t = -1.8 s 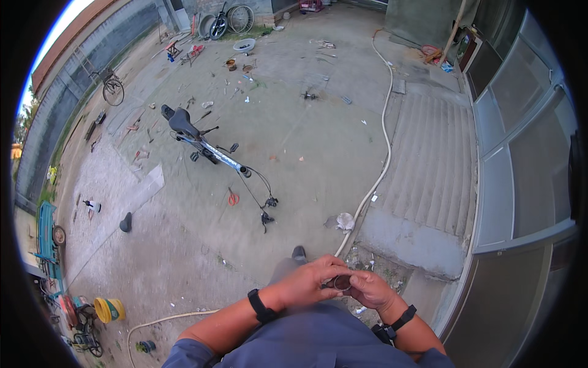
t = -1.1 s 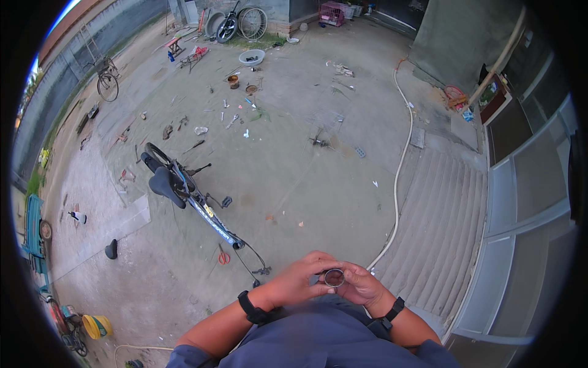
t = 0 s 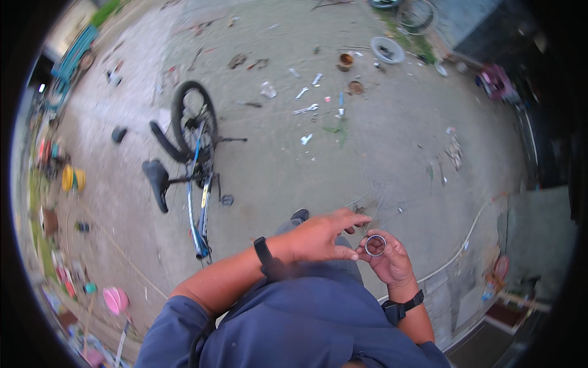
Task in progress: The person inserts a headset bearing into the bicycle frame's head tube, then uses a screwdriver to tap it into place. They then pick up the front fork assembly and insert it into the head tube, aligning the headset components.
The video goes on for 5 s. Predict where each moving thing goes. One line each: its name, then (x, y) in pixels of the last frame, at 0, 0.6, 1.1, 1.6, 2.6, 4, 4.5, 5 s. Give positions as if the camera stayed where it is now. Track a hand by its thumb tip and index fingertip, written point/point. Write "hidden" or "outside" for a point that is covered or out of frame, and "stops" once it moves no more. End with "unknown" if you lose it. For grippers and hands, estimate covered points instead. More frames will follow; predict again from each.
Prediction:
metal headset bearing ring: (375, 245) (304, 223) (226, 274) (211, 279) (211, 293) (216, 307) (207, 279) (201, 270)
left hand: (353, 259)/(366, 220) (284, 299)/(268, 290) (248, 300)/(243, 292) (240, 301)/(239, 295) (207, 300)/(202, 290) (217, 308)/(214, 301) (208, 278)/(205, 275) (205, 271)/(199, 267)
right hand: (389, 246)/(370, 231) (311, 223)/(295, 215) (227, 275)/(224, 269) (208, 279)/(212, 277) (210, 286)/(221, 288) (220, 294)/(225, 298) (223, 249)/(225, 252) (221, 239)/(221, 243)

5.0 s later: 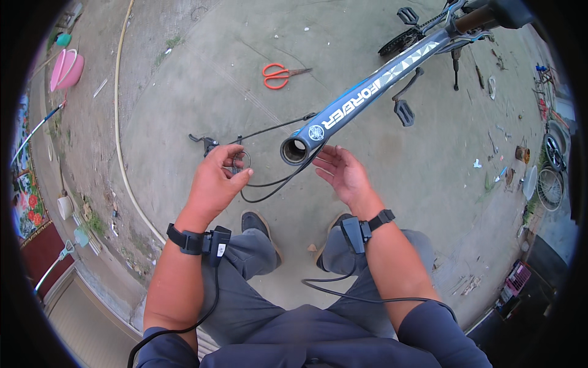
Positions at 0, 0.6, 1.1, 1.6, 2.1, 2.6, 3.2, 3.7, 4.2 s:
metal headset bearing ring: (241, 160) (232, 138) (239, 146) (238, 141) (238, 143) (249, 146) (247, 153) (304, 216) (435, 158)
left hand: (248, 172)/(242, 149) (237, 149)/(231, 128) (244, 156)/(241, 136) (245, 152)/(241, 133) (241, 152)/(241, 132) (251, 156)/(252, 136) (247, 167)/(248, 146) (295, 212)/(304, 195) (308, 215)/(314, 200)
right hand: (340, 147)/(324, 149) (302, 137)/(298, 132) (323, 136)/(302, 132) (311, 153)/(303, 145) (300, 166)/(303, 149) (320, 147)/(309, 145) (358, 136)/(349, 136) (300, 229)/(297, 196) (411, 171)/(422, 140)

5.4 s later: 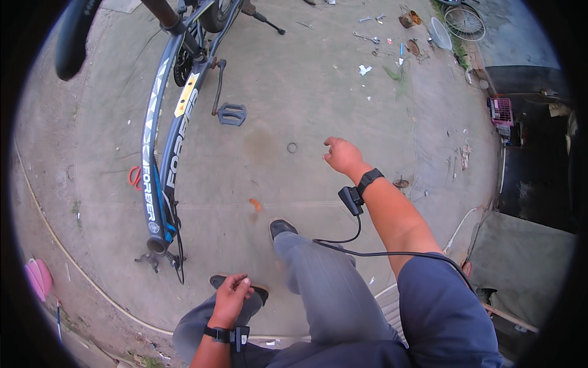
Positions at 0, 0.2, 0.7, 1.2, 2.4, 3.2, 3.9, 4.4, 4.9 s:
left hand: (247, 279)/(247, 274) (243, 305)/(244, 299) outside/(252, 359) (446, 213)/(406, 211) outside unknown
right hand: (324, 157)/(327, 145) (346, 170)/(347, 157) (421, 271)/(420, 260) (477, 188)/(469, 185) (458, 5)/(455, 10) outside outside stops

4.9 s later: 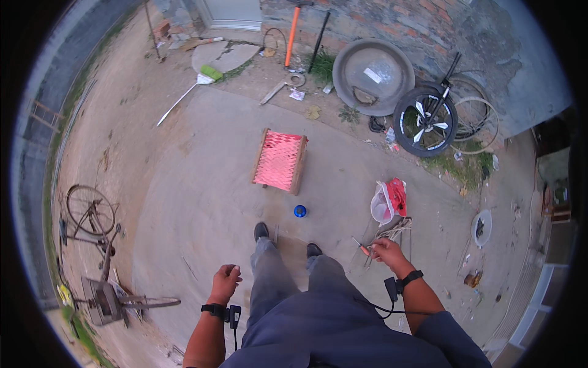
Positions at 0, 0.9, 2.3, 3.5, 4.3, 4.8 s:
folding stool with red woven seat: (280, 162) (276, 166) (402, 235) (476, 275) (507, 287) (511, 289)
left hand: (238, 268)/(237, 268) (256, 182)/(252, 184) (390, 250)/(387, 249) (483, 287)/(482, 284) (515, 295)/(513, 295) (518, 294)/(519, 292)
right hand: (373, 247)/(372, 247) (305, 322)/(305, 324) outside outside (465, 366)/(462, 365) (473, 363)/(471, 363)

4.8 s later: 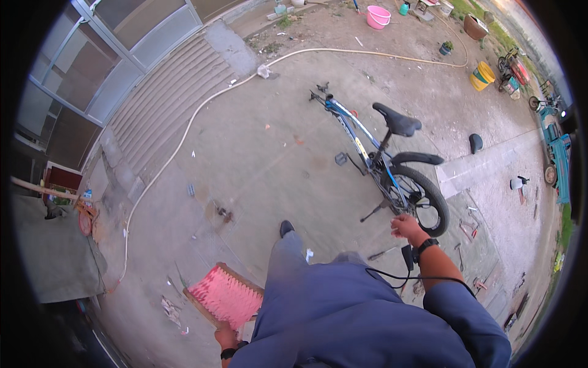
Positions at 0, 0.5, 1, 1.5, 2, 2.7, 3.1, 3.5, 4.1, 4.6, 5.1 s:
folding stool with red woven seat: (227, 296) (193, 187) (201, 123) (223, 88) (225, 130) (244, 130) stops
left hand: (228, 322)/(226, 324) (170, 197)/(166, 196) (184, 108)/(185, 101) (223, 71)/(226, 74) (234, 91)/(234, 95) (256, 104)/(258, 106) (281, 72)/(288, 73) (316, 104)/(322, 106) (304, 153)/(305, 153) stops
right hand: (390, 220)/(389, 220) (357, 165)/(357, 169) (351, 136)/(349, 141) (313, 163)/(310, 170) (300, 155)/(297, 162) (312, 170)/(310, 176) (311, 184)/(309, 190) (337, 227)/(339, 236) (362, 249)/(366, 256) (365, 252)/(366, 257) (367, 245)/(371, 249)

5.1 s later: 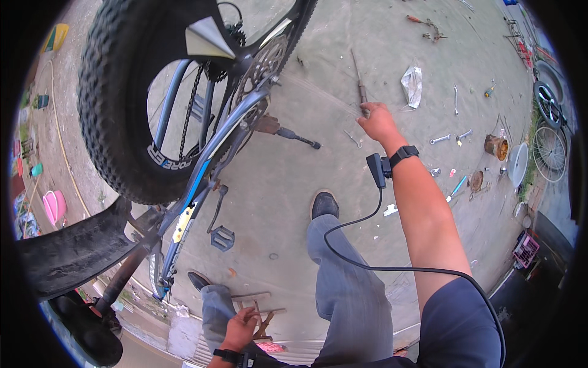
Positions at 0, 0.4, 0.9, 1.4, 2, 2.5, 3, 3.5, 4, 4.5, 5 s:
long screwdriver with brown handle: (361, 86) (359, 89) (359, 119) (231, 332) (171, 358) (132, 313) (121, 293) (129, 310) (146, 327) (145, 324) (146, 320)
left hand: (255, 319)/(252, 311) (255, 320)/(252, 313) (259, 323)/(256, 316) (237, 344)/(240, 332) (195, 357)/(200, 355) (148, 316)/(149, 312) (130, 301)/(126, 294) (130, 315)/(125, 311) (145, 328)/(139, 325) (152, 320)/(143, 319) (157, 316)/(146, 315)
right hand: (359, 119)/(363, 105) (351, 126)/(357, 111) (367, 143)/(363, 138) (270, 337)/(266, 331) outside/(200, 367) (212, 318)/(213, 310) (194, 298)/(195, 287) (189, 303)/(190, 291) (194, 275)/(197, 267) (194, 257)/(190, 255) (183, 255)/(174, 256)

